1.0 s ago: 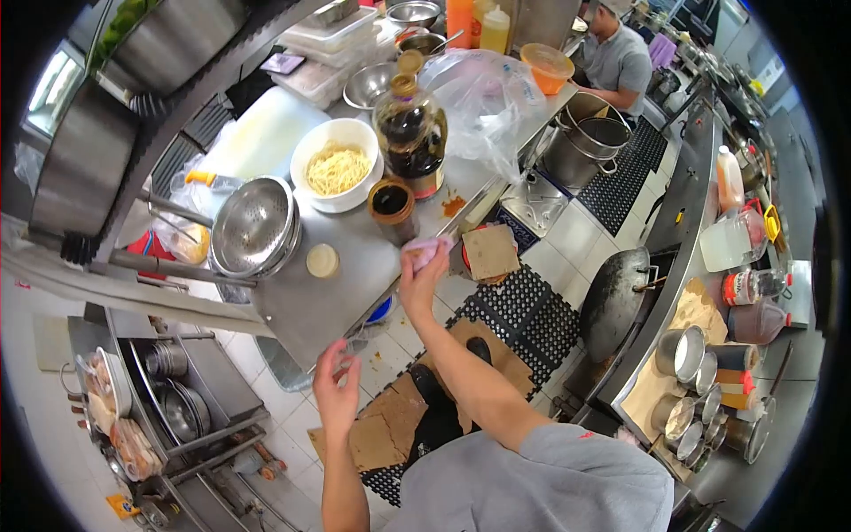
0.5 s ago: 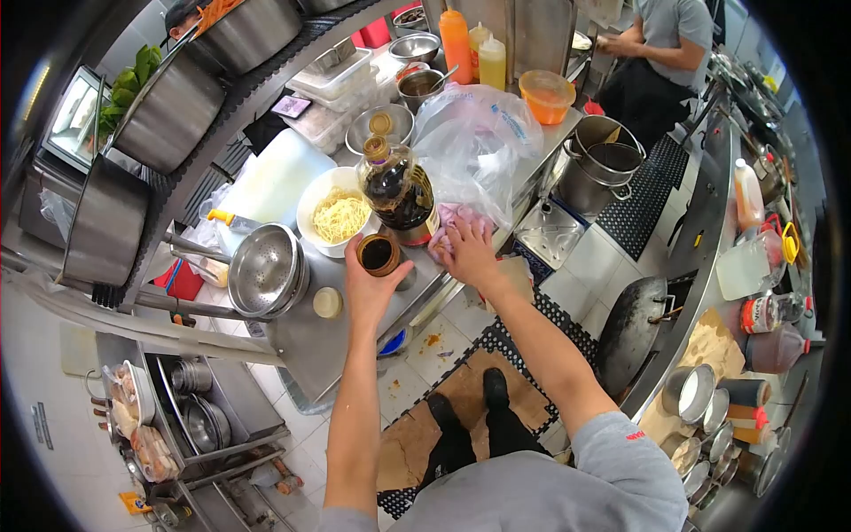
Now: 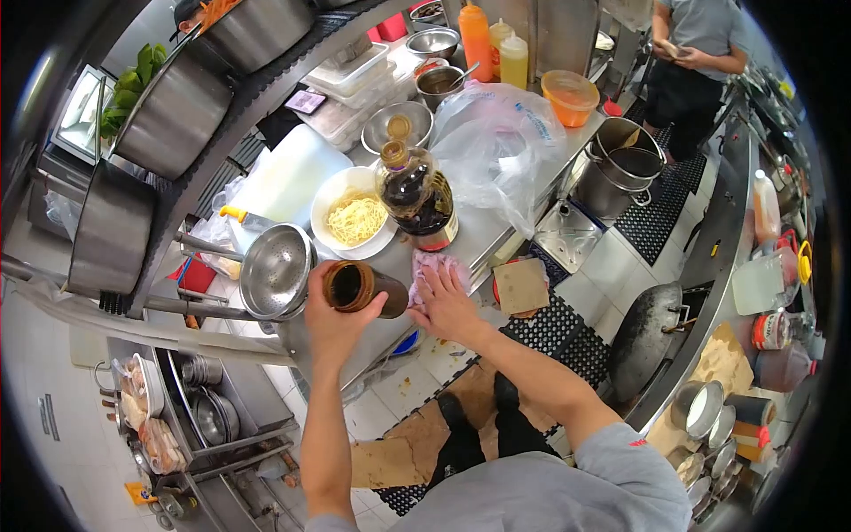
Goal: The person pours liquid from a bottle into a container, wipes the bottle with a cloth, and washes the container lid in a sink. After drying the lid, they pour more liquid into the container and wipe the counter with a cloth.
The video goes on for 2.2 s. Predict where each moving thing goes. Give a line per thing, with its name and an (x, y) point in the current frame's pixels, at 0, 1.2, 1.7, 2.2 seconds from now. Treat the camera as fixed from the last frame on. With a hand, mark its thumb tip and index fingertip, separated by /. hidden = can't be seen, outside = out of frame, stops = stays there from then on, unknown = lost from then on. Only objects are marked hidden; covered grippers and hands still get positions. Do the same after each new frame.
open jar of dark sauce: (362, 289) (317, 332) (297, 349) (332, 290)
pink cloth: (437, 277) (431, 252) (407, 276) (377, 330)
left hand: (381, 295)/(338, 266) (321, 347)/(280, 315) (302, 366)/(259, 335) (339, 304)/(297, 277)
right hand: (417, 309)/(422, 278) (405, 276)/(395, 258) (405, 268)/(394, 260) (378, 353)/(368, 335)

